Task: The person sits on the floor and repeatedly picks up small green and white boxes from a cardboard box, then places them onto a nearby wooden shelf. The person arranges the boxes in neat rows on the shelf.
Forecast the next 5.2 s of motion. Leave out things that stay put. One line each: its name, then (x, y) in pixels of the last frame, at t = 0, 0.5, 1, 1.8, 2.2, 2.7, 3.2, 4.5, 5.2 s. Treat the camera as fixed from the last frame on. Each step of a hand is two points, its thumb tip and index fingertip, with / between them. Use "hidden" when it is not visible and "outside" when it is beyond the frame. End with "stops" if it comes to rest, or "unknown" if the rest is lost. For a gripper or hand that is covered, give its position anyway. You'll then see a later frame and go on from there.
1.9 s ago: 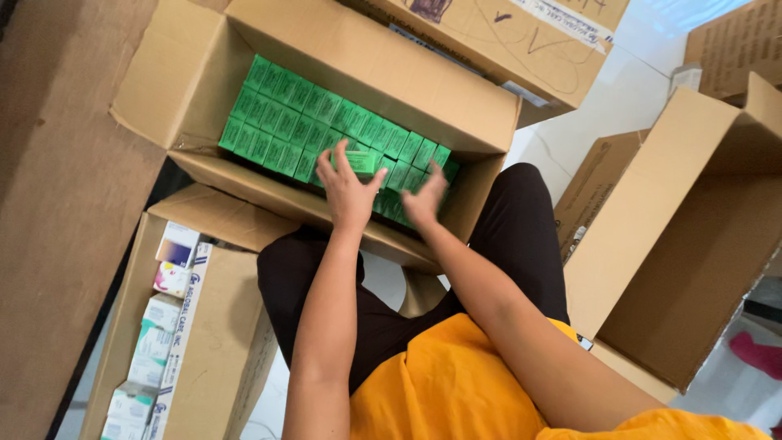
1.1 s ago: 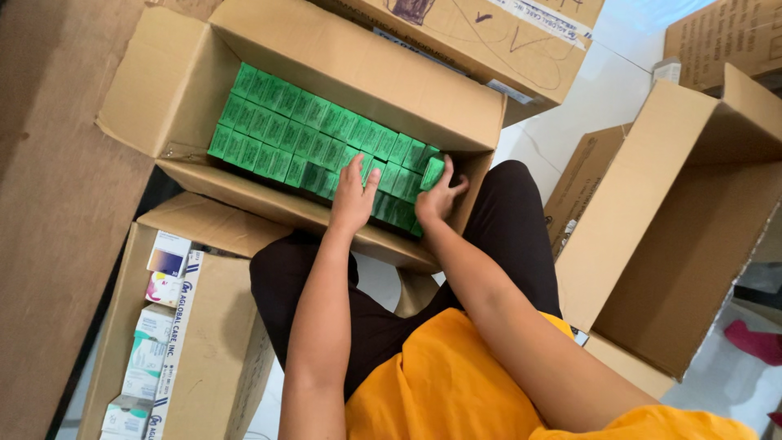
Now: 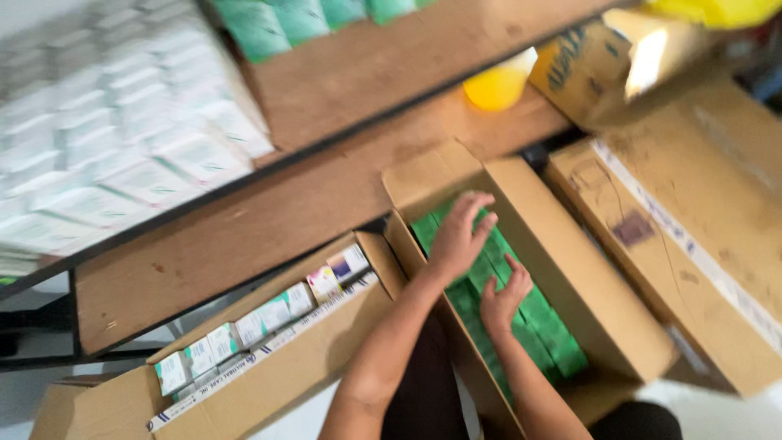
small green medicine box: hidden outside (318, 6) (331, 70) (368, 146) (492, 277) (519, 306) (550, 380) hidden
small green medicine box: hidden outside outside (478, 85) (539, 379) (531, 370) hidden hidden hidden
left hand: (494, 218)/(489, 201) (337, 52)/(314, 19) (346, 50)/outside (376, 103)/(363, 65) (399, 169)/(359, 145) (486, 298)/(474, 269) (501, 334)/(513, 300) (504, 332)/(507, 303) (508, 319)/(507, 297)
right hand: (494, 279)/(509, 257) (370, 18)/outside (343, 18)/outside (511, 138)/(537, 104) (530, 371)/(545, 352) (518, 380)/(543, 353) (505, 333)/(536, 289) (548, 387)/(552, 385) (541, 372)/(541, 371)

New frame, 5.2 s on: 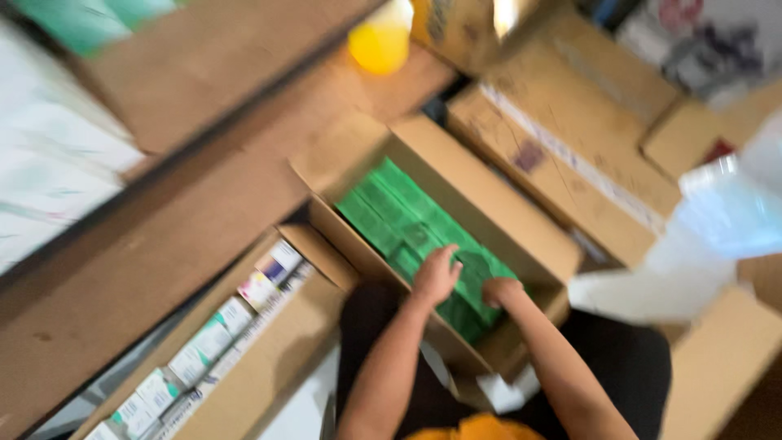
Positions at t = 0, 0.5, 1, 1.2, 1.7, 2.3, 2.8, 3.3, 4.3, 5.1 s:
small green medicine box: hidden outside outside outside outside outside (315, 30) (376, 176) stops
small green medicine box: hidden hidden hidden hidden outside outside outside outside (473, 285) (473, 317)
left hand: (459, 263)/(454, 244) (438, 212)/(429, 198) (427, 204)/(418, 192) (429, 203)/(421, 193) (421, 207)/(414, 195) (418, 199)/(411, 190) (401, 190)/(344, 176) (401, 190)/(371, 175) (393, 199)/(361, 190) (395, 200)/(364, 190)
right hand: (493, 300)/(493, 300) (375, 10)/outside outside outside outside outside (341, 53)/(323, 17) outside (479, 317)/(479, 288) (476, 343)/(478, 308)

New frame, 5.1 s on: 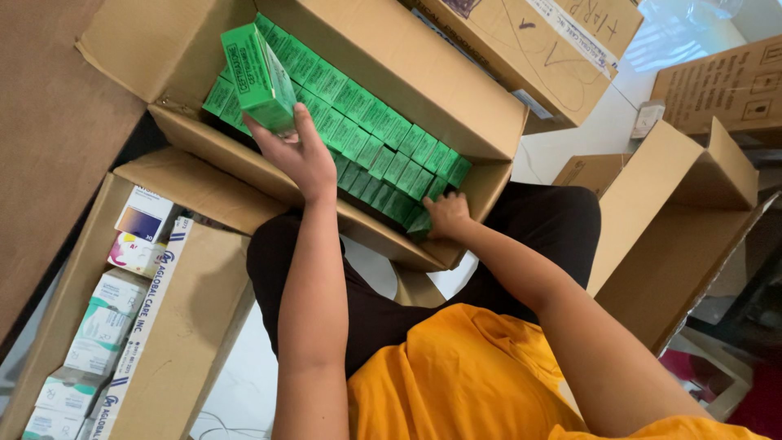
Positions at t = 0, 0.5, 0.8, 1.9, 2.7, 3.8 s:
small green medicine box: (259, 78) (260, 83) (259, 82) (262, 78) (264, 78) (400, 156)
left hand: (298, 110)/(249, 98) (296, 112)/(245, 101) (297, 113)/(246, 103) (299, 110)/(247, 100) (299, 108)/(247, 97) (361, 142)/(343, 90)
right hand: (427, 239)/(427, 201) (424, 245)/(427, 207) (430, 238)/(432, 209) (438, 203)/(435, 194) (444, 205)/(443, 174) (402, 183)/(411, 127)

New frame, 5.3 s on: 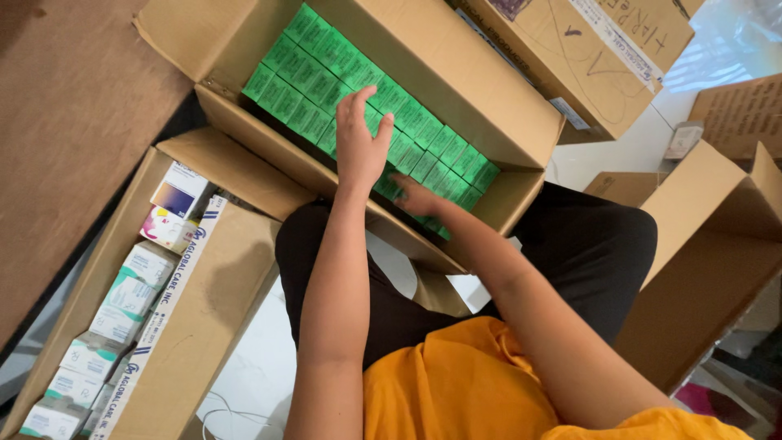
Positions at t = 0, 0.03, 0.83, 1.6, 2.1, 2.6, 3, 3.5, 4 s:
small green medicine box: hidden hidden hidden hidden hidden hidden hidden outside (308, 99)
right hand: (395, 204)/(392, 177) (393, 202)/(390, 172) (394, 182)/(389, 164) outside unknown

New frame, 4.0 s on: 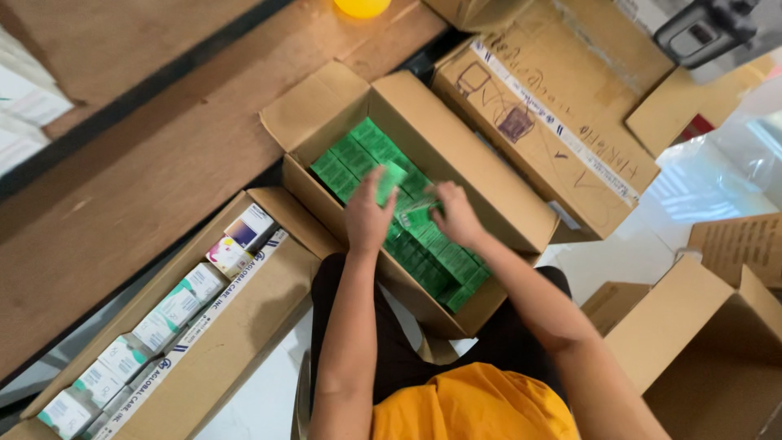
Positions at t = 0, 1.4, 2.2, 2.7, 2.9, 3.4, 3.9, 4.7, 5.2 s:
small green medicine box: (390, 183) (401, 183) (398, 229) hidden hidden hidden hidden hidden hidden
small green medicine box: outside outside outside outside outside outside outside outside (260, 40)
left hand: (395, 188)/(384, 164) (409, 189)/(395, 162) (387, 173)/(371, 153) (386, 177)/(373, 161) (380, 171)/(369, 155) outside outside outside (257, 76)/(221, 31)
right hand: (432, 213)/(425, 194) (402, 196)/(412, 161) (382, 244)/(399, 217) (385, 237)/(400, 216) (375, 200)/(381, 185) outside outside outside (420, 34)/outside

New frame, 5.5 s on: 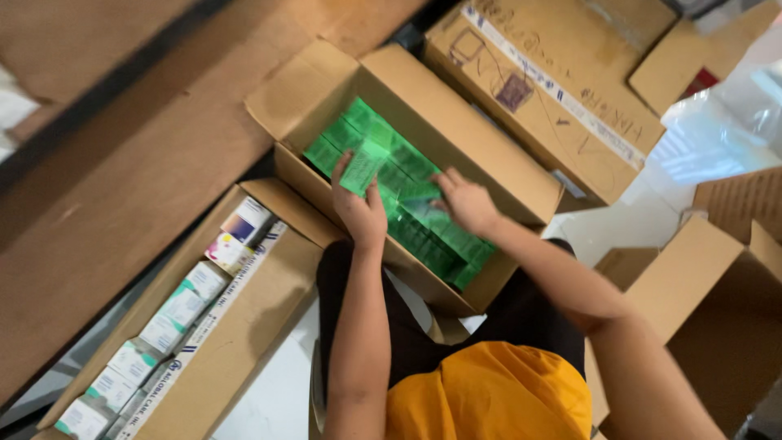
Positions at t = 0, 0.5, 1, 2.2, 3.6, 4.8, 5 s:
small green medicine box: (364, 165) (384, 147) (398, 152) (417, 239) hidden hidden hidden
small green medicine box: (423, 199) (404, 233) (412, 236) hidden hidden hidden hidden
left hand: (370, 162)/(349, 147) (390, 160)/(376, 151) (401, 168)/(379, 156) (405, 190)/(394, 165) outside outside outside
right hand: (431, 204)/(431, 179) (400, 231)/(416, 224) (415, 197)/(426, 190) (409, 251)/(421, 226) outside outside outside

